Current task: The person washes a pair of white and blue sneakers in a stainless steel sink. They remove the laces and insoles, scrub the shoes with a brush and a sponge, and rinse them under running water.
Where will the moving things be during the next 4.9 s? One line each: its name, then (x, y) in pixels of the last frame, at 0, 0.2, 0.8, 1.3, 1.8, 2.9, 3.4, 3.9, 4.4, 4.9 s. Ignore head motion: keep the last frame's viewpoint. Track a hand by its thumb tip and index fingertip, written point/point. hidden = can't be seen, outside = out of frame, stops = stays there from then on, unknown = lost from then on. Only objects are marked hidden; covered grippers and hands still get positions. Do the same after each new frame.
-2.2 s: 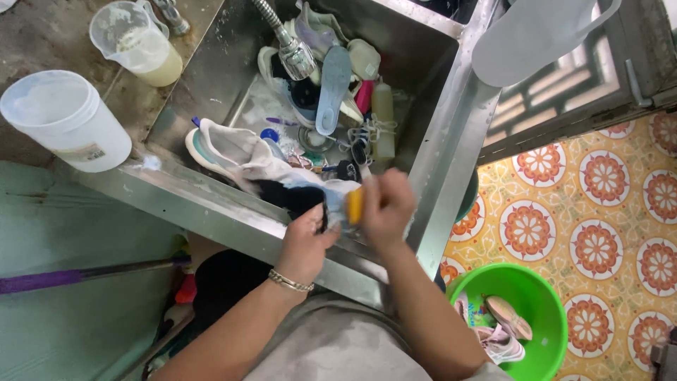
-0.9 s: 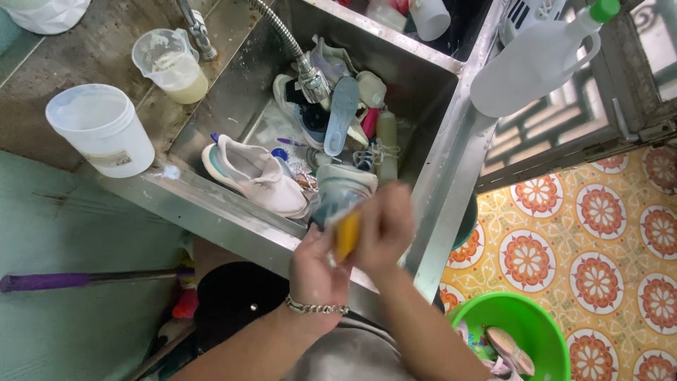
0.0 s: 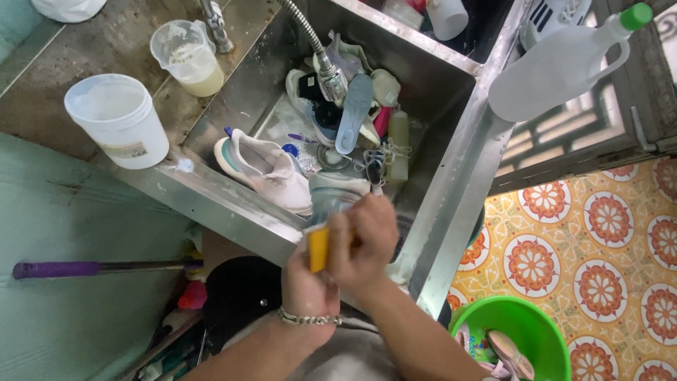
white and blue sneaker: (334, 199) (315, 200) (287, 211) (287, 205) (287, 201) (311, 222) (324, 231) (315, 224) (323, 242) (320, 231)
yellow scrub brush: (318, 248) (328, 225) (309, 224) (326, 204) (348, 217) (343, 205) (340, 205) (311, 242) (320, 216) (335, 226)
left hand: (315, 234)/(322, 234) (307, 233)/(313, 231) (279, 241)/(289, 235) (262, 225)/(277, 216) (236, 218)/(249, 201) (334, 273)/(310, 212) (337, 261)/(317, 206) (332, 259)/(318, 211) (331, 257)/(318, 215) (332, 261)/(316, 209)
right hand: (349, 204)/(352, 230) (350, 191)/(352, 218) (323, 193)/(329, 215) (344, 181)/(344, 202) (341, 225)/(352, 222) (367, 192)/(347, 188) (340, 183)/(347, 197) (313, 205)/(327, 221) (328, 188)/(336, 207) (337, 203)/(346, 224)

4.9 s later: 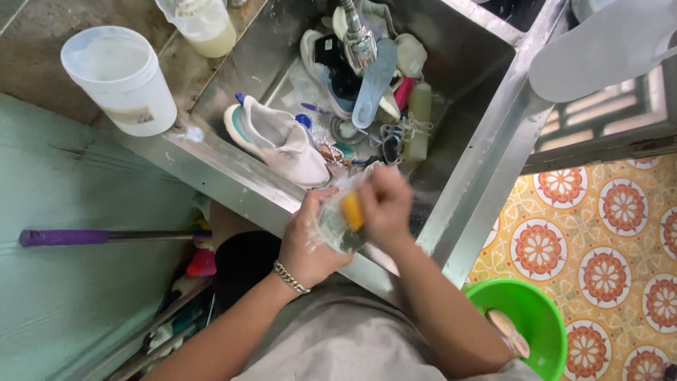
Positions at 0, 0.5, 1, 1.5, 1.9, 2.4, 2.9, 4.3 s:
white and blue sneaker: (336, 215) (339, 211) (346, 209) (360, 197) (342, 216) (351, 208) (351, 212) (316, 245)
yellow scrub brush: (352, 211) (352, 221) (380, 208) (338, 233) (363, 194) (355, 236) (368, 237) (367, 221)
left hand: (347, 247)/(332, 192) (348, 245)/(331, 193) (352, 245)/(336, 188) (352, 234)/(343, 181) (361, 241)/(347, 179) (347, 227)/(339, 186) (359, 239)/(339, 184) (326, 298)/(291, 234)
right hand: (356, 187)/(364, 209) (362, 185)/(368, 205) (370, 219)/(387, 180) (331, 247)/(351, 214) (342, 222)/(357, 193) (345, 253)/(364, 226) (360, 250)/(388, 216) (357, 239)/(371, 212)

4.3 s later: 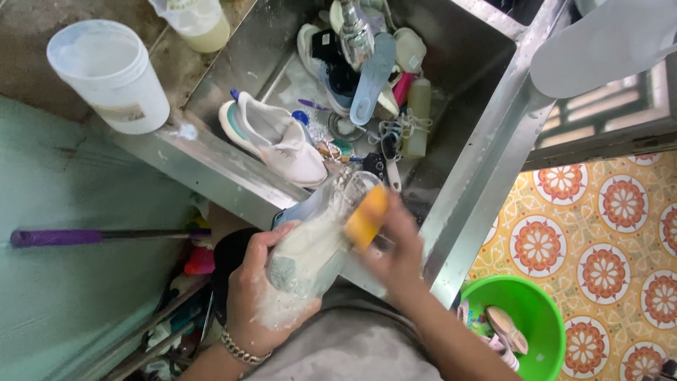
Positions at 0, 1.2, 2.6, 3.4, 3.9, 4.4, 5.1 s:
white and blue sneaker: (314, 241) (303, 246) (307, 243) (301, 245) (300, 249) (311, 239) (308, 233)
yellow scrub brush: (366, 217) (324, 211) (371, 176) (350, 196) (342, 207) (376, 186) (358, 212)
left hand: (324, 295)/(288, 229) (303, 294)/(279, 238) (293, 307)/(256, 259) (295, 306)/(254, 262) (298, 307)/(256, 265) (306, 303)/(264, 258) (317, 284)/(270, 235)
right hand: (356, 235)/(370, 208) (324, 217)/(333, 188) (354, 188)/(364, 173) (337, 218)/(348, 190) (335, 218)/(346, 194) (354, 205)/(368, 185) (346, 227)/(358, 208)

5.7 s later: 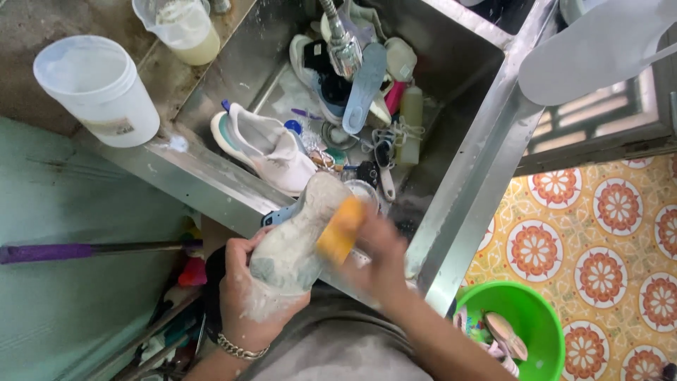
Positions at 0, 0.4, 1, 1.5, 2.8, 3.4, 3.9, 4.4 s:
white and blue sneaker: (299, 235) (299, 232) (308, 229) (301, 242) (322, 186) (310, 176) (290, 188) (297, 179)
yellow scrub brush: (341, 230) (331, 237) (316, 237) (326, 213) (393, 171) (386, 139) hidden hidden
left hand: (313, 281)/(264, 240) (315, 286)/(265, 244) (312, 290)/(268, 253) (312, 292)/(271, 248) (328, 259)/(269, 232) (327, 167)/(289, 93) (314, 156)/(285, 125) (311, 160)/(291, 121)
right hand: (333, 241)/(344, 214) (326, 257)/(333, 225) (313, 256)/(317, 225) (322, 231)/(331, 208) (423, 159)/(377, 160) (336, 176)/(358, 138) (356, 205)/(362, 172) (350, 217)/(359, 174)

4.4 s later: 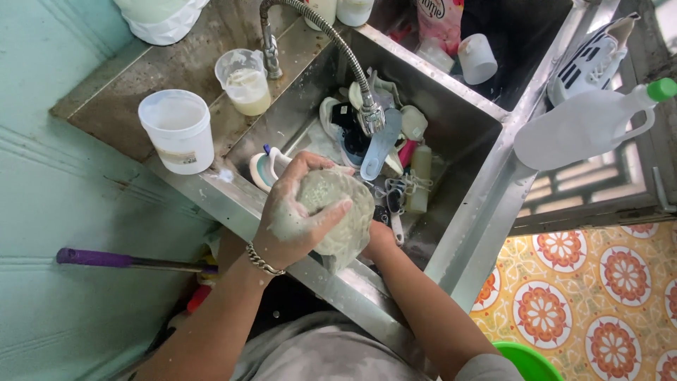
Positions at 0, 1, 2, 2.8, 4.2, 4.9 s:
white and blue sneaker: (335, 214) (378, 218) (368, 220) (386, 220) (327, 233) (317, 250)
yellow scrub brush: hidden (428, 190) (405, 222) (432, 199) (355, 225) (351, 239)
left hand: (347, 200)/(335, 169) (424, 231)/(413, 191) (427, 230)/(418, 202) (430, 235)/(420, 200) (355, 250)/(338, 197) (335, 266)/(312, 211)
right hand: (363, 260)/(374, 222) (437, 162)/(435, 186) (428, 180)/(432, 208) (432, 168)/(440, 196) (369, 190)/(372, 217) (362, 204)/(359, 227)

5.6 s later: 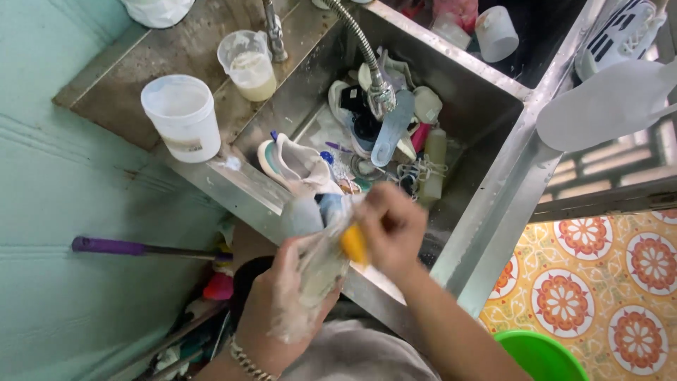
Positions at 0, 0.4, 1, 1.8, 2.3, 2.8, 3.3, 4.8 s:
white and blue sneaker: (320, 241) (339, 226) (352, 224) (350, 225) (342, 224) (334, 226) (325, 222) (365, 225)
yellow scrub brush: (354, 243) (378, 234) (387, 247) (359, 296) (371, 243) (358, 237) hidden (396, 250)
left hand: (345, 284)/(320, 239) (365, 279)/(347, 235) (367, 289)/(359, 233) (373, 281)/(350, 237) (364, 283)/(343, 242) (338, 282)/(324, 247) (330, 281)/(312, 239) (384, 264)/(386, 240)
right hand: (354, 207)/(366, 232) (381, 209)/(394, 235) (394, 228)/(398, 250) (371, 249)/(383, 271) (382, 216)/(388, 240) (374, 207)/(383, 227) (348, 223)/(351, 213) (405, 214)/(409, 239)

